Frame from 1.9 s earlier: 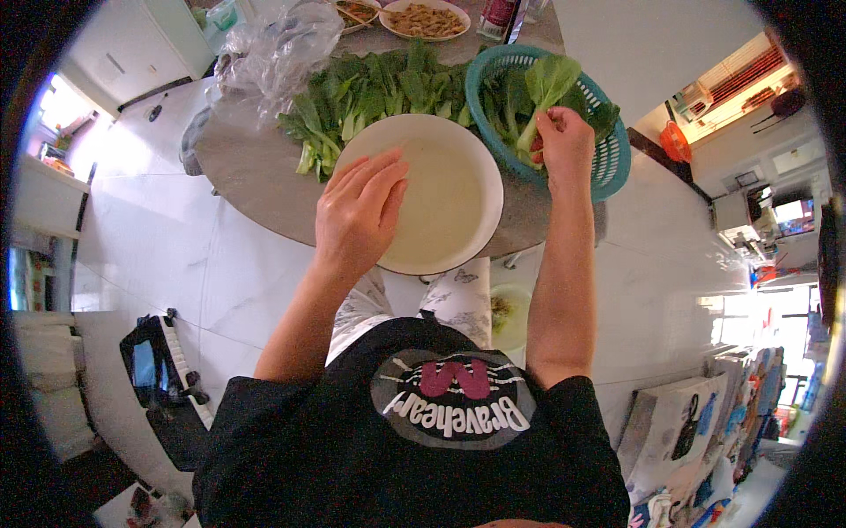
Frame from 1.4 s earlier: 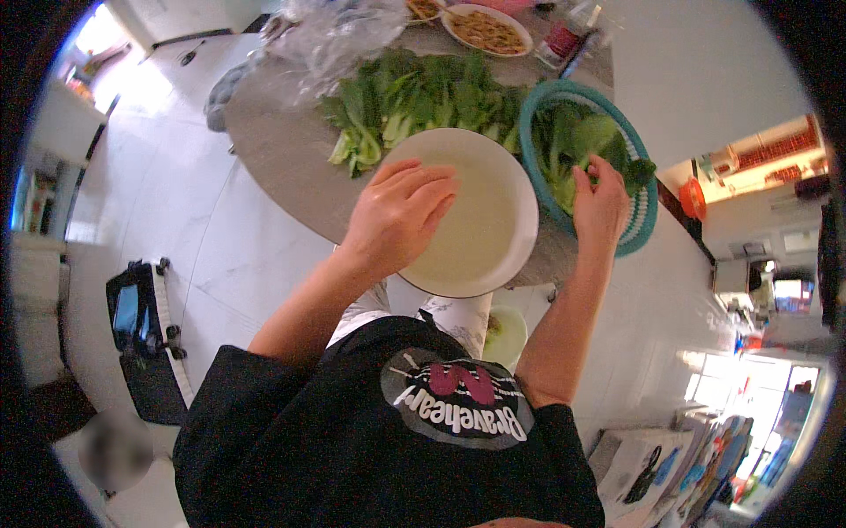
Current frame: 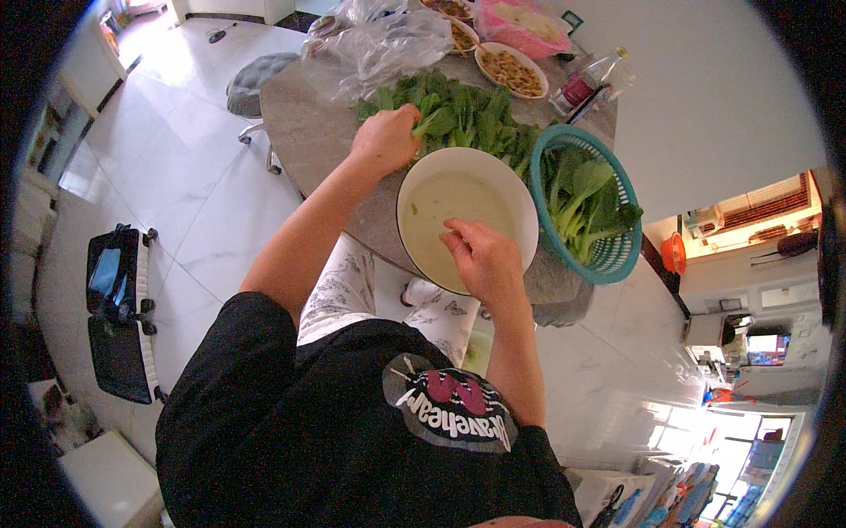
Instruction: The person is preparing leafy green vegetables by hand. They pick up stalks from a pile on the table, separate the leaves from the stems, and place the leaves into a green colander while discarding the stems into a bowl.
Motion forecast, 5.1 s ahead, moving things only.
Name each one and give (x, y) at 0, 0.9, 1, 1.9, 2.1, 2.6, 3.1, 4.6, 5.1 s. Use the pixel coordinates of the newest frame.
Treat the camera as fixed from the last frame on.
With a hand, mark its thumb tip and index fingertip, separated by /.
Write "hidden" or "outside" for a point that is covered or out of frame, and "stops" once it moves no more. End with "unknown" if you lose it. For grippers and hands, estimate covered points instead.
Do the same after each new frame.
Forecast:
slender bok choy stalk: (434, 120) (490, 171) (474, 193) (466, 205) (463, 201) (469, 213) (457, 181) (454, 140) (442, 132)
left hand: (417, 138)/(412, 120) (442, 166)/(449, 159) (439, 194)/(445, 190) (451, 195)/(455, 193) (431, 186)/(443, 181) (434, 202)/(448, 196) (441, 168)/(453, 171) (465, 120)/(459, 124) (448, 140)/(460, 124)
right hand: (448, 238)/(451, 227) (486, 204)/(488, 198) (493, 202)/(496, 195) (476, 221)/(477, 215) (483, 220)/(483, 204) (482, 220)/(478, 202) (462, 214)/(458, 212) (441, 177)/(446, 168) (443, 157)/(447, 154)

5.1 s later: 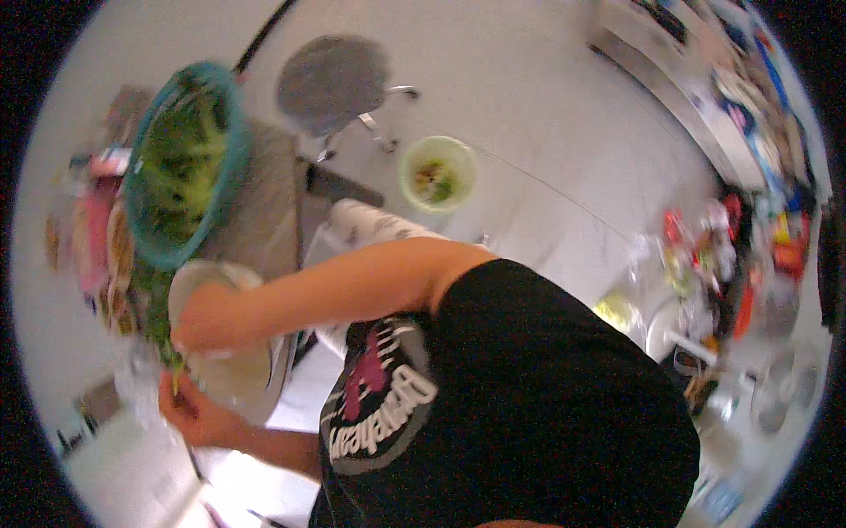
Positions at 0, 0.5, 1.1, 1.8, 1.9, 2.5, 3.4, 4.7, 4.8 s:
slender bok choy stalk: (177, 370) (194, 346) (221, 344) (189, 342) (190, 342) (198, 325) (201, 338) stops
left hand: (178, 378)/(163, 375) (217, 361)/(190, 365) (245, 336)/(223, 326) (214, 335)/(207, 341) (213, 335)/(207, 339) (205, 312)/(198, 308) (224, 338)/(212, 334) (222, 329)/(205, 327) (220, 331)/(204, 328)
right hand: (197, 341)/(194, 335) (216, 321)/(199, 323) (230, 312)/(227, 319) (178, 293)/(180, 288) (179, 296)/(181, 291) (189, 295)/(189, 292) (204, 296)/(199, 287) (186, 290)/(192, 285) (180, 287)/(185, 282)

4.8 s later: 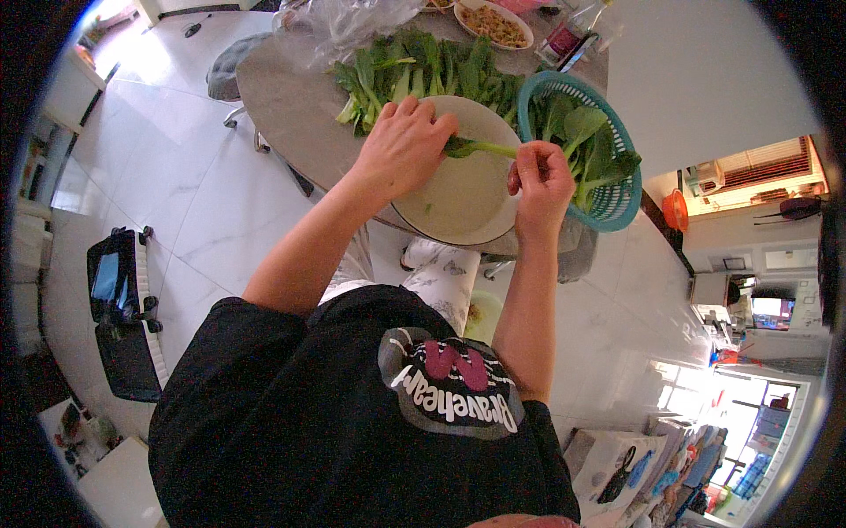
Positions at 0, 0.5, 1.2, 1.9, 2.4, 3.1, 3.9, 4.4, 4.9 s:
slender bok choy stalk: (473, 145) (492, 143) (522, 146) (579, 154) (586, 149) stops
large leafy bok choy stalk: hidden hidden hidden hidden hidden (389, 67) (395, 65) (404, 58) (447, 107)
left hand: (437, 148)/(444, 130) (449, 146)/(451, 131) (435, 144)/(439, 124) (436, 154)/(436, 141) (412, 111)/(421, 99) (402, 96)/(388, 80) (409, 96)/(386, 90) (412, 50)/(418, 55) (458, 103)/(460, 109)
right hand: (522, 147)/(522, 152) (556, 144)/(549, 152) (581, 155)/(578, 164) (565, 184)/(572, 182) (456, 175)/(458, 161) (427, 181)/(432, 176) (426, 178)/(430, 169) (432, 167)/(435, 165) (461, 149)/(457, 161)

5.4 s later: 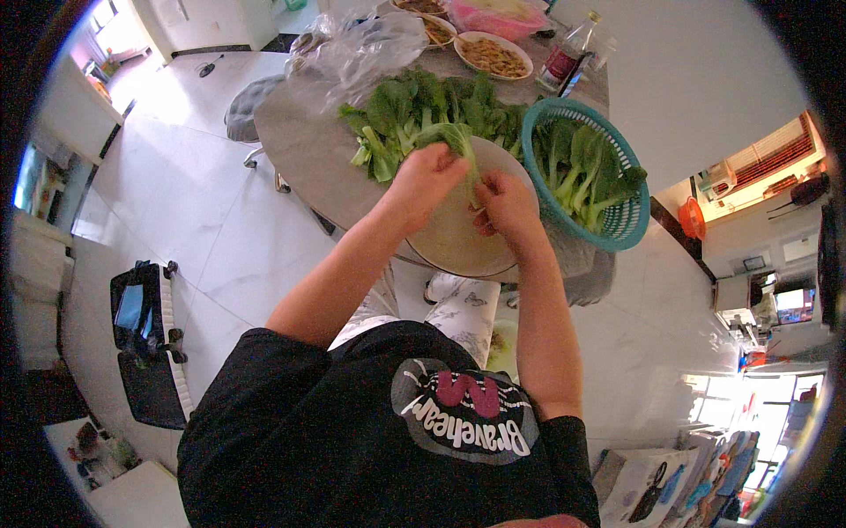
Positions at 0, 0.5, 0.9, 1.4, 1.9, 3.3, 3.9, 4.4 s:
large leafy bok choy stalk: (459, 143) (459, 173) (457, 173) (463, 185) (461, 192) (472, 201) (489, 171) (472, 180)
left hand: (466, 169)/(463, 172) (443, 167)/(457, 146) (437, 175)/(453, 160) (445, 180)/(458, 168) (440, 180)/(440, 170) (452, 191)/(448, 186) (476, 179)/(476, 162) (457, 171)/(456, 161)
right hand: (478, 187)/(479, 196) (477, 211)/(481, 205) (475, 208)/(480, 203) (475, 195)/(472, 191) (477, 202)/(479, 199) (497, 179)/(501, 168) (530, 158)/(534, 151) (515, 182)/(516, 169)

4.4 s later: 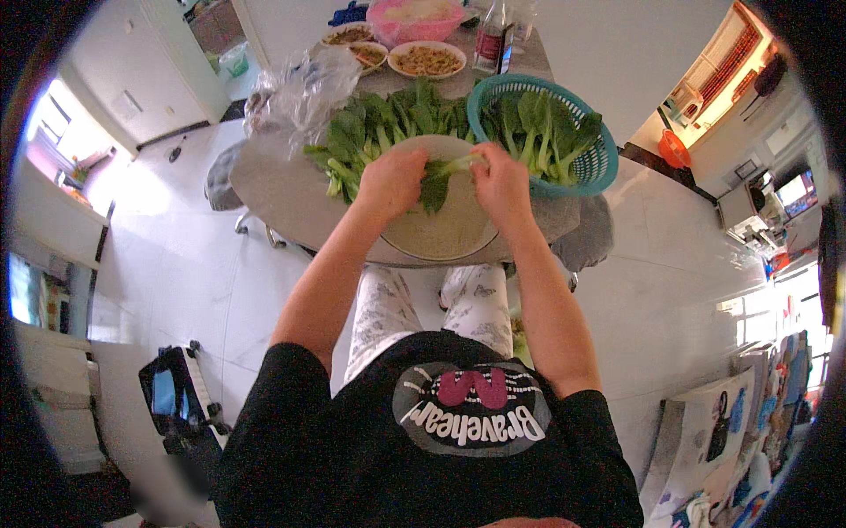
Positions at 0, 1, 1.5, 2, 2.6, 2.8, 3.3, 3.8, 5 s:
large leafy bok choy stalk: (438, 177) (433, 165) (420, 145) (411, 163) (413, 132) (426, 128) (443, 127) (452, 125) (570, 130)
left hand: (422, 173)/(419, 165) (415, 167)/(410, 141) (409, 153)/(396, 141) (401, 165)/(407, 143) (395, 150)/(388, 133) (392, 145)/(386, 132) (391, 143)/(391, 151) (399, 148)/(398, 142) (420, 160)/(420, 157)
right hand: (476, 165)/(473, 153) (461, 136)/(461, 130) (466, 132)/(466, 131) (452, 188)/(448, 179) (451, 154)/(455, 149) (464, 143)/(468, 140) (484, 139)/(484, 144) (498, 130)/(488, 141) (533, 140)/(546, 144)

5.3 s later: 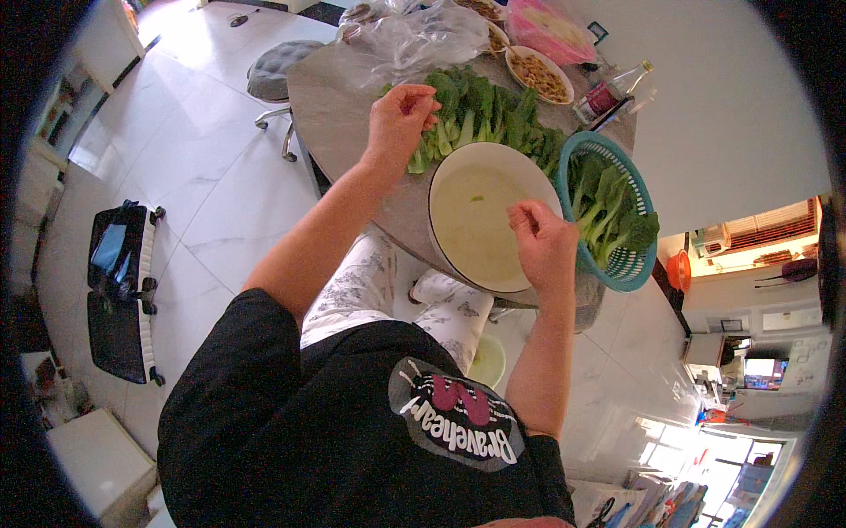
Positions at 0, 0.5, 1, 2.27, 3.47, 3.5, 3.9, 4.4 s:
small bok choy stalk: hidden (402, 112) (489, 130) (503, 217) (496, 204) (496, 204) (497, 221) (486, 228)
left hand: (433, 99)/(434, 96) (407, 126)/(405, 107) (453, 127)/(450, 118) (475, 219)/(475, 216) (475, 209)/(476, 203) (480, 206)/(481, 199) (497, 203)/(496, 195) (474, 212)/(472, 205)
right hand: (513, 210)/(518, 211) (503, 216)/(503, 216) (511, 210)/(521, 194) (514, 218)/(511, 217) (505, 222)/(504, 203) (506, 221)/(504, 203) (502, 225)/(503, 219) (500, 233)/(496, 229)

